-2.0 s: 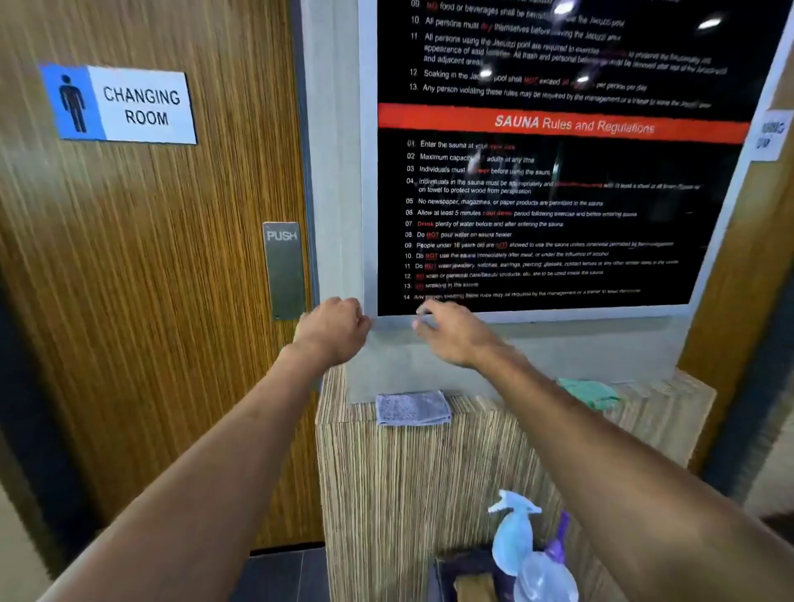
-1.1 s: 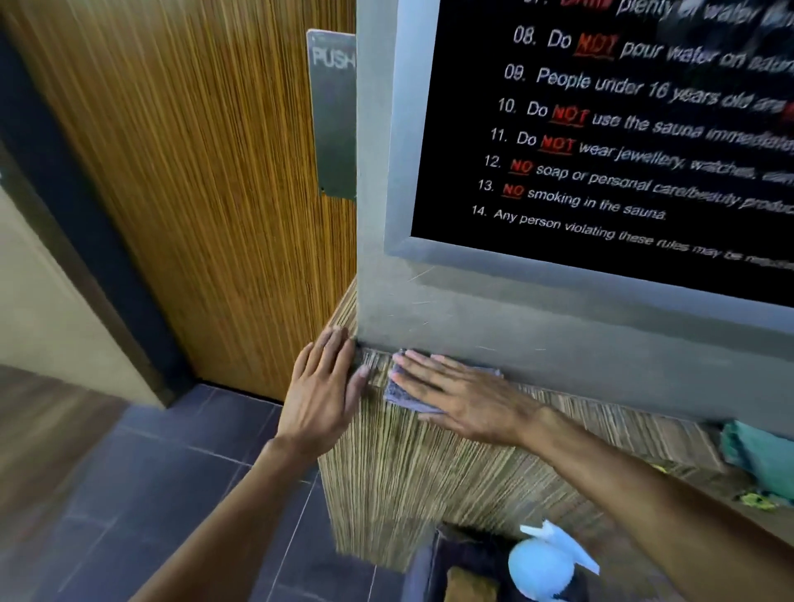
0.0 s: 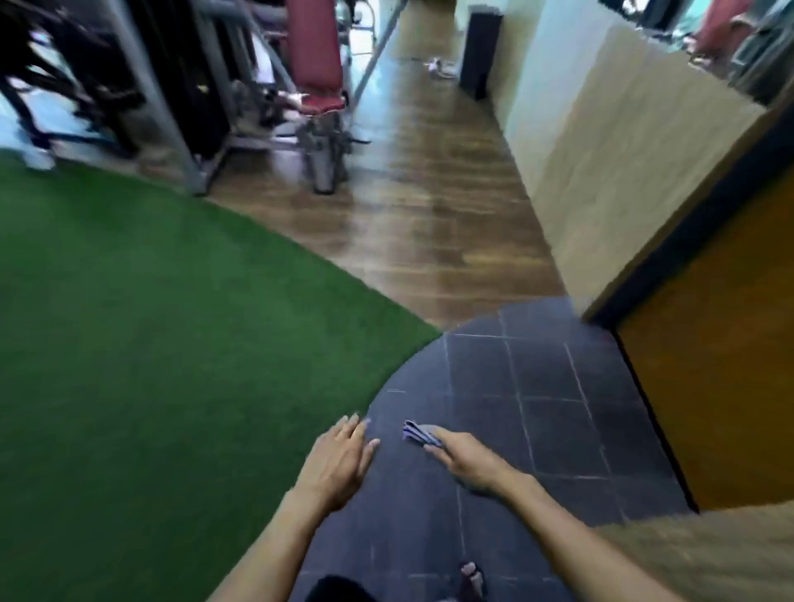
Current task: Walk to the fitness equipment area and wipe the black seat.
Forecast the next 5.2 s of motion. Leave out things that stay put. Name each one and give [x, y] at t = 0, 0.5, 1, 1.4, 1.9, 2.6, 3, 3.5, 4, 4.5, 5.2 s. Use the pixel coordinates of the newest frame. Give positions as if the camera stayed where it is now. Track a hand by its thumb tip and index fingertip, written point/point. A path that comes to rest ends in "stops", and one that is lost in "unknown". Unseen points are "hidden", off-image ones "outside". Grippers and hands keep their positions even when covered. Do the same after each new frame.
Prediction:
folded gray rag: [422, 436] [119, 450] outside outside outside outside outside hidden hidden hidden hidden
left hand: [371, 434]/[366, 417] [80, 503]/[85, 510] outside outside outside outside outside unknown
right hand: [426, 446]/[416, 430] [123, 458]/[126, 458] outside outside outside outside outside unknown

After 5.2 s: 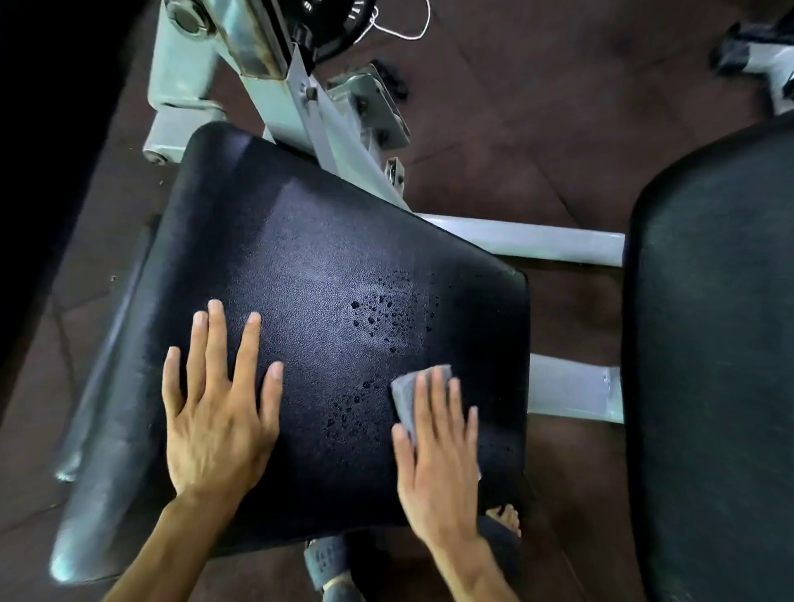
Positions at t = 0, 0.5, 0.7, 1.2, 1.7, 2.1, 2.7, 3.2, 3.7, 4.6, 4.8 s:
folded gray rag: [424, 407] [361, 428] [446, 363] [423, 428] [376, 373] [495, 288] [450, 312] [463, 431] [334, 254] [386, 449] [493, 352]
left hand: [269, 370]/[240, 321] [259, 367]/[240, 318] [263, 363]/[244, 316] [260, 365]/[243, 317] [265, 365]/[243, 318] [264, 364]/[241, 316] [259, 363]/[242, 316] [258, 363]/[241, 318] [256, 361]/[235, 314] [234, 365]/[216, 317] [249, 366]/[232, 321]
right hand: [401, 427]/[425, 377] [345, 465]/[348, 405] [440, 377]/[452, 336] [414, 456]/[413, 405] [355, 398]/[362, 347] [491, 278]/[505, 267] [439, 322]/[456, 288] [451, 444]/[461, 400] [308, 263]/[319, 218] [377, 477]/[372, 427] [479, 352]/[510, 332]

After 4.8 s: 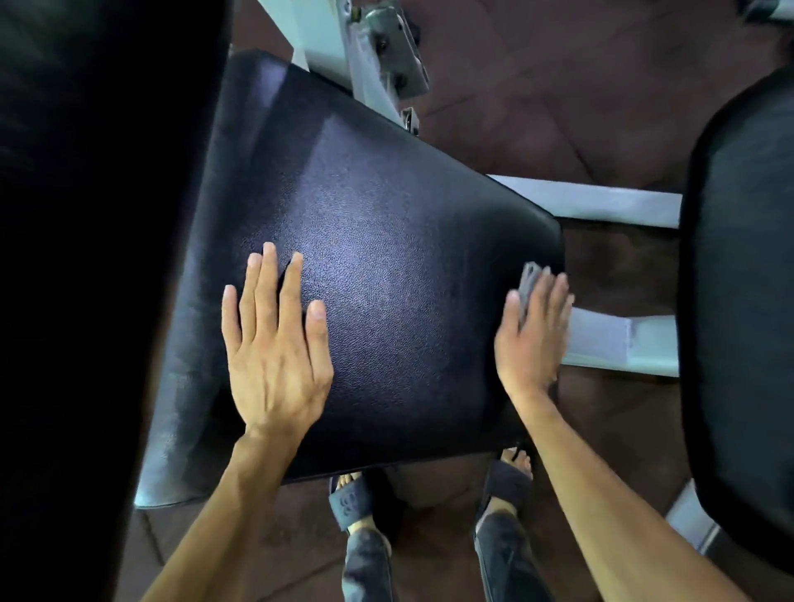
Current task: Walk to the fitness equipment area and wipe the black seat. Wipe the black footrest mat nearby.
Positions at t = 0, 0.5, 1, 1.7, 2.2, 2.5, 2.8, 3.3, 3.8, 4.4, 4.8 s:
folded gray rag: [533, 298] [510, 377] [405, 226] [405, 359] [620, 577] outside outside hidden hidden outside outside
left hand: [309, 303]/[286, 259] [311, 302]/[291, 262] [311, 301]/[290, 258] [342, 345]/[327, 303] outside/[554, 551] outside outside unknown
right hand: [522, 296]/[549, 278] [493, 389]/[508, 348] [383, 238]/[392, 193] [420, 385]/[415, 339] outside/[622, 551] outside outside unknown

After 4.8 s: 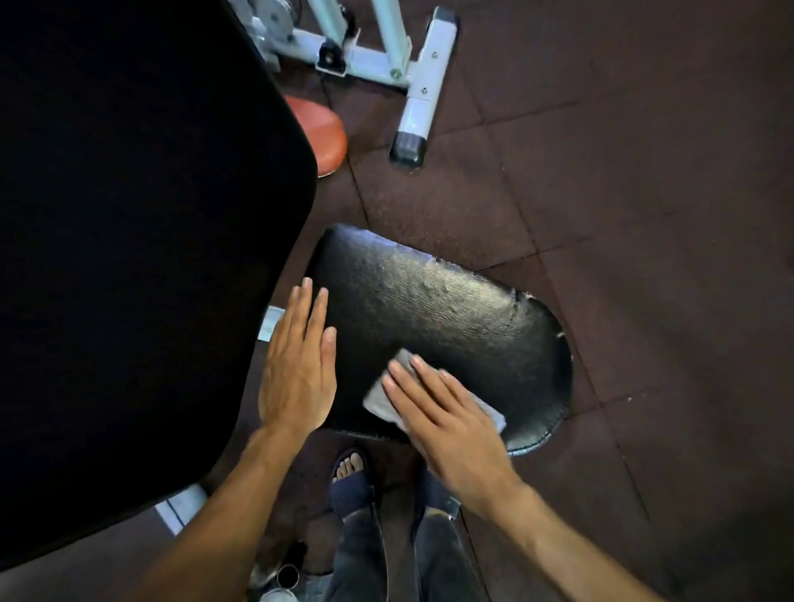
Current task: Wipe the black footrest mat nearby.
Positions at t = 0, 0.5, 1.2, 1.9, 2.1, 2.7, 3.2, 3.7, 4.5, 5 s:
folded gray rag: [422, 400] [400, 382] [478, 379] [510, 303] [397, 318] [373, 299] [436, 321] [444, 290] outside outside
left hand: [328, 329]/[319, 290] [327, 328]/[320, 291] [328, 327]/[319, 289] [326, 326]/[319, 288] [323, 326]/[318, 290] [407, 311]/[399, 266] [461, 338]/[462, 295] [369, 321]/[359, 281] outside outside
right hand: [412, 422]/[392, 376] [388, 402]/[374, 353] [485, 410]/[469, 363] [491, 307]/[492, 275] [374, 326]/[383, 281] [476, 342]/[488, 301] [495, 345]/[498, 307] [402, 305]/[443, 263] outside outside

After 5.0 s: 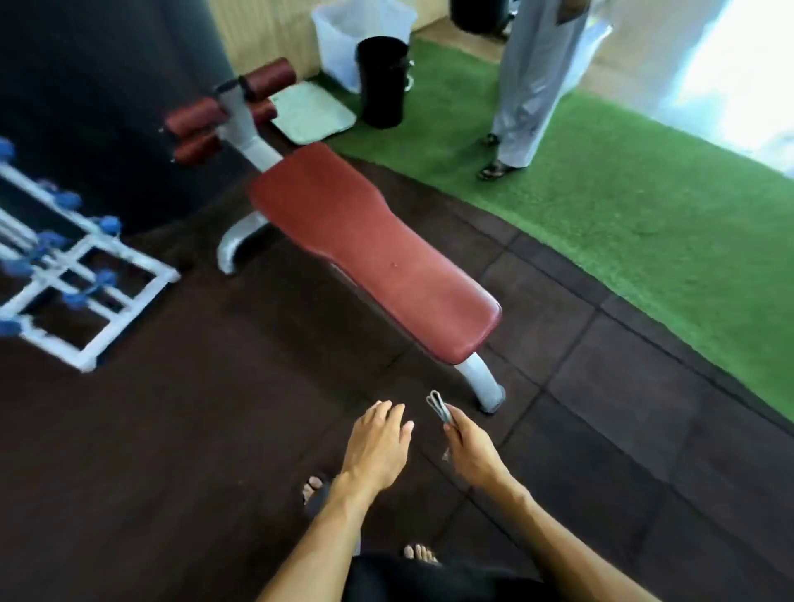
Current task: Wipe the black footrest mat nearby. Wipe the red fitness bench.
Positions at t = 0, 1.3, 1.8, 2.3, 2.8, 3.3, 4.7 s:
folded gray rag: [440, 410] [470, 299] [484, 305] [477, 306] [446, 297] [396, 262] [367, 213]
left hand: [408, 419]/[400, 399] [415, 259]/[418, 251] [410, 261]/[416, 251] [410, 258]/[417, 250] [404, 248]/[413, 240] [399, 256]/[407, 246] [376, 217]/[382, 203]
right hand: [448, 424]/[440, 406] [460, 299]/[477, 293] [474, 300]/[493, 303] [468, 301]/[487, 302] [438, 297]/[454, 288] [421, 267]/[435, 259] [406, 257]/[422, 252]

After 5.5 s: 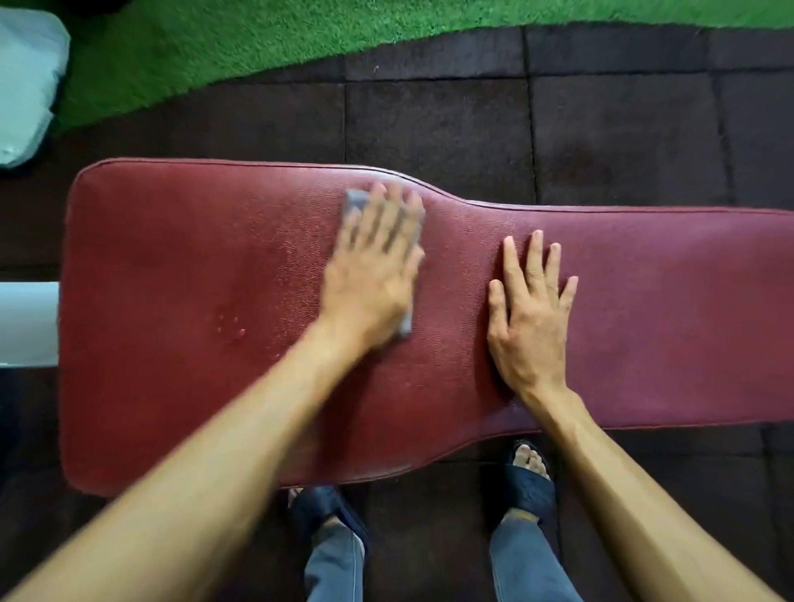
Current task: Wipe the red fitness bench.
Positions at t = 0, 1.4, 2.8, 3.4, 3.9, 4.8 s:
folded gray rag: [378, 254] [277, 397] [501, 250] [663, 268] [695, 322] outside
left hand: [412, 247]/[406, 193] [323, 410]/[307, 351] [535, 243]/[510, 197] [700, 261]/[679, 218] [640, 312]/[631, 268] [656, 315]/[629, 269]
right hand: [496, 284]/[514, 240] [403, 307]/[410, 261] [691, 322]/[707, 279] [785, 322]/outside [685, 332]/[700, 287] outside

